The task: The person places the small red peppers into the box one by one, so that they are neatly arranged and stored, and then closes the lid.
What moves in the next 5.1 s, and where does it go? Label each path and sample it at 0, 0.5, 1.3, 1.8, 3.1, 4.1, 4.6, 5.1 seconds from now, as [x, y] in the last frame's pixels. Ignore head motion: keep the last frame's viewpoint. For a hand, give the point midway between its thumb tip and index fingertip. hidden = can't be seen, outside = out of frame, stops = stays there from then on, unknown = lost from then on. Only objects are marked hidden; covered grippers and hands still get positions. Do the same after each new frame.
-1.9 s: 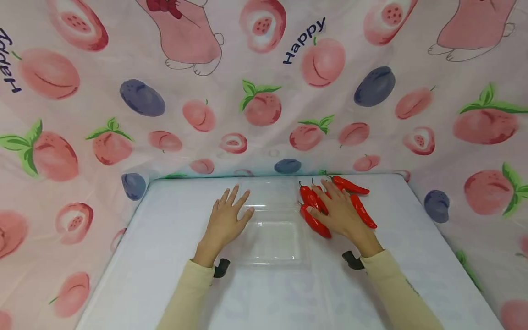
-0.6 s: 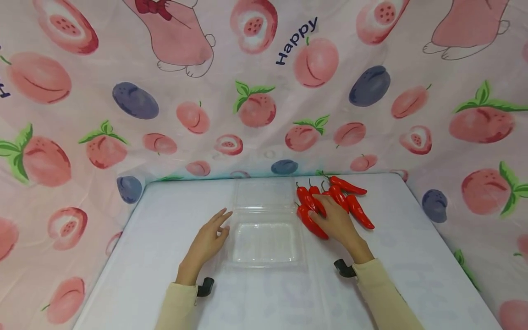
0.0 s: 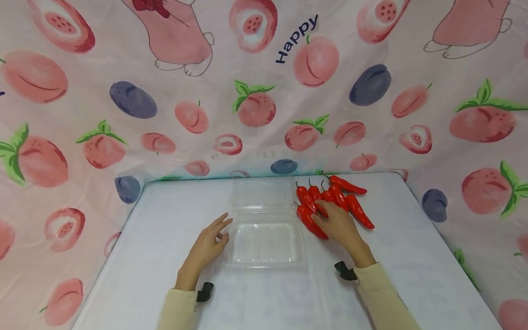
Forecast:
small red pepper: [311, 222] [311, 222] [310, 221] [310, 220] [318, 208] [311, 207] [304, 209] [295, 215]
right hand: [316, 210] [314, 215] [314, 221] [314, 220] [322, 211] [313, 209] [307, 212] [299, 217]

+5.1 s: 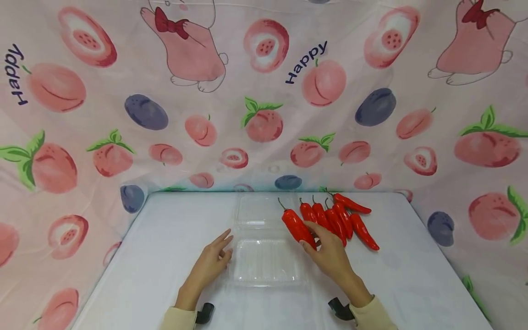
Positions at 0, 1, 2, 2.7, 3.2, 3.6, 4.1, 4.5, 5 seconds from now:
small red pepper: [299, 230] [280, 247] [273, 257] [271, 258] [269, 262] [268, 265] [268, 273] stops
right hand: [303, 233] [284, 248] [277, 259] [275, 260] [273, 263] [272, 265] [274, 268] [275, 258] [289, 244]

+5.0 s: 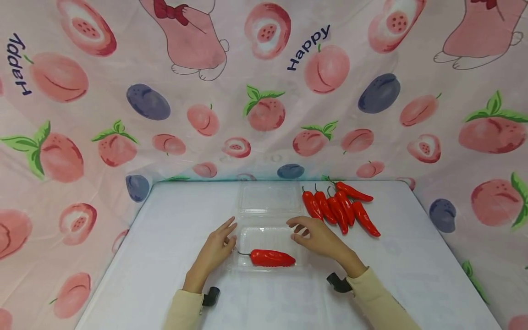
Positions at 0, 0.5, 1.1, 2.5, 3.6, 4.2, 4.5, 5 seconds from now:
right hand: [291, 232] [310, 221] [322, 217] [329, 212] [353, 207] [366, 206] [366, 209] [367, 213]

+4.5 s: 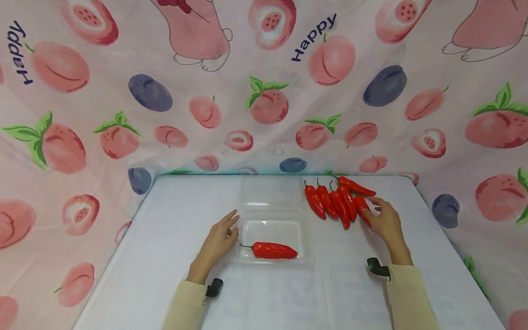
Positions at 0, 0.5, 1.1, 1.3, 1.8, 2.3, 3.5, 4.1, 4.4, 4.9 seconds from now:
small red pepper: [365, 214] [365, 214] [367, 213] [368, 213] [368, 212] [370, 209] [368, 195] [366, 193] [362, 193] [352, 195]
right hand: [368, 204] [369, 208] [369, 212] [368, 213] [369, 214] [370, 211] [373, 197] [369, 194] [364, 194] [354, 196]

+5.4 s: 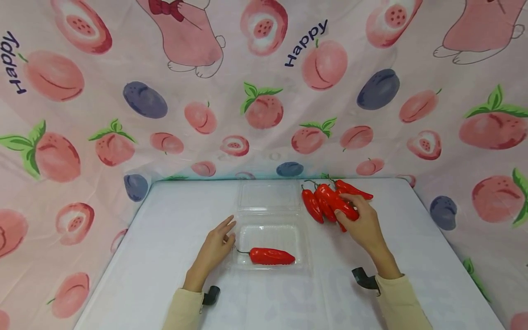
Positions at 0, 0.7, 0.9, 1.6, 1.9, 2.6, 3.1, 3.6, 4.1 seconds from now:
small red pepper: [337, 202] [321, 208] [315, 211] [302, 220] [296, 224] [288, 232] [284, 238] [283, 241] [281, 242]
right hand: [340, 203] [324, 211] [318, 215] [304, 224] [299, 228] [291, 235] [288, 241] stops

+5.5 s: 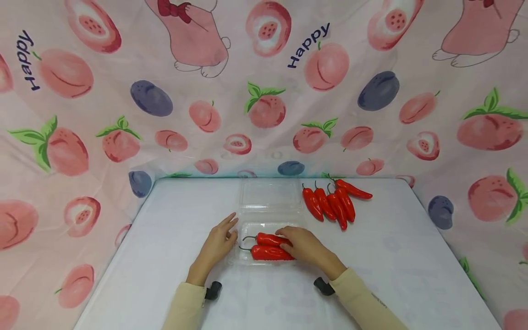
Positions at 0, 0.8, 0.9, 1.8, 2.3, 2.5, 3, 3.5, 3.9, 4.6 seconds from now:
right hand: [280, 242] [288, 231] [290, 229] [314, 213] [324, 206] [328, 204] [338, 202] [345, 202] [348, 200] [348, 197]

